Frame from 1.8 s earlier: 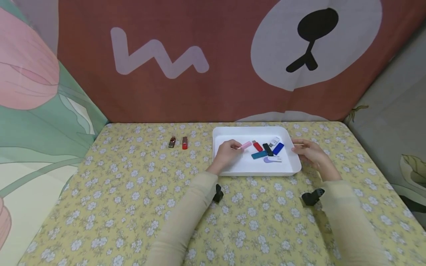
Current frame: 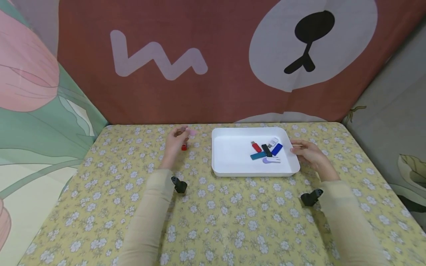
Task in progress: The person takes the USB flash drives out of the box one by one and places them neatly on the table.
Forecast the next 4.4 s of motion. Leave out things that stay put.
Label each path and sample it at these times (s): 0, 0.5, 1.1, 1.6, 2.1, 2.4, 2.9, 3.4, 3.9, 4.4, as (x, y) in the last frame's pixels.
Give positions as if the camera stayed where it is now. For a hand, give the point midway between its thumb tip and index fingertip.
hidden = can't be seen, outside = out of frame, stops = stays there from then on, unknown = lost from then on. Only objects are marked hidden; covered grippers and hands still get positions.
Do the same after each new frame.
pink USB flash drive: (190, 132) (176, 133) (168, 136) (162, 137) (160, 139) (160, 141) stops
left hand: (189, 128) (173, 130) (165, 130) (162, 134) (161, 141) stops

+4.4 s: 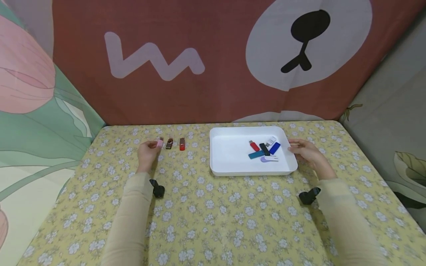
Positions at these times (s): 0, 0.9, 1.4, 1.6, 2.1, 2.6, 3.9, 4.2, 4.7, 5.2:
left hand: (160, 144) (158, 144) (170, 135) (181, 132) (208, 135) (227, 141) (254, 161) stops

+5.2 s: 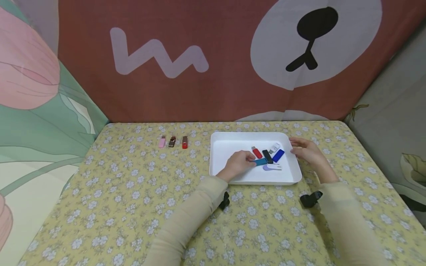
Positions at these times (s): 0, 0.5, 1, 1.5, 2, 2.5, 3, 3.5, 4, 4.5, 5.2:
teal USB flash drive: (260, 162) (261, 162) (257, 156) (247, 146) (233, 146) (222, 145) (214, 147) (203, 144) (191, 142) (180, 138) (163, 135)
left hand: (258, 162) (259, 164) (256, 160) (247, 151) (234, 145) (224, 142) (216, 142) (204, 139) (192, 139) (180, 137) (162, 134)

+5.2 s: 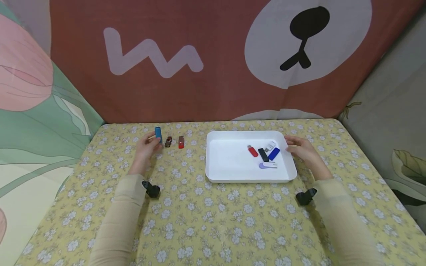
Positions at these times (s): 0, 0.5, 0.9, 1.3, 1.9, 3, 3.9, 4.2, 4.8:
teal USB flash drive: (158, 134) (147, 136) (147, 138) (148, 140) (148, 141) stops
left hand: (158, 134) (148, 137) (147, 142) (147, 143) (148, 144) (145, 142) (166, 133) (178, 133) (202, 134)

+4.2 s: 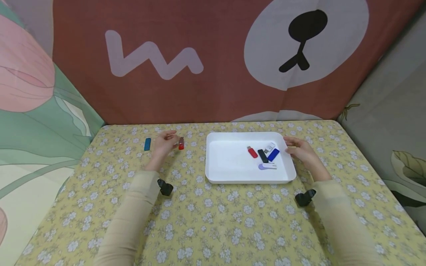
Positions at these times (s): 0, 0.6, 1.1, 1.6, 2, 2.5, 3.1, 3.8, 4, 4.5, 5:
left hand: (178, 134) (202, 135) (225, 140) (243, 152) (250, 157) (257, 161) (262, 163) (265, 164) stops

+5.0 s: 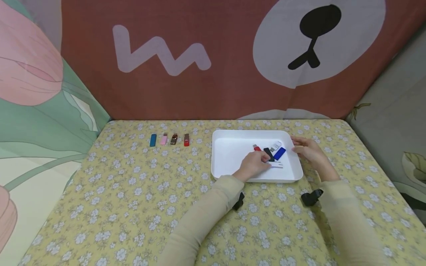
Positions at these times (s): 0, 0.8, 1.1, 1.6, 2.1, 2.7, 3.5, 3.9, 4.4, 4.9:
white and lilac USB flash drive: (274, 165) (274, 167) (275, 168) (274, 166) (272, 157) (262, 146) (252, 144) (248, 144) (240, 141) (230, 137)
left hand: (273, 163) (275, 167) (275, 168) (274, 167) (271, 160) (264, 151) (253, 141) (249, 142) (241, 138) (231, 134)

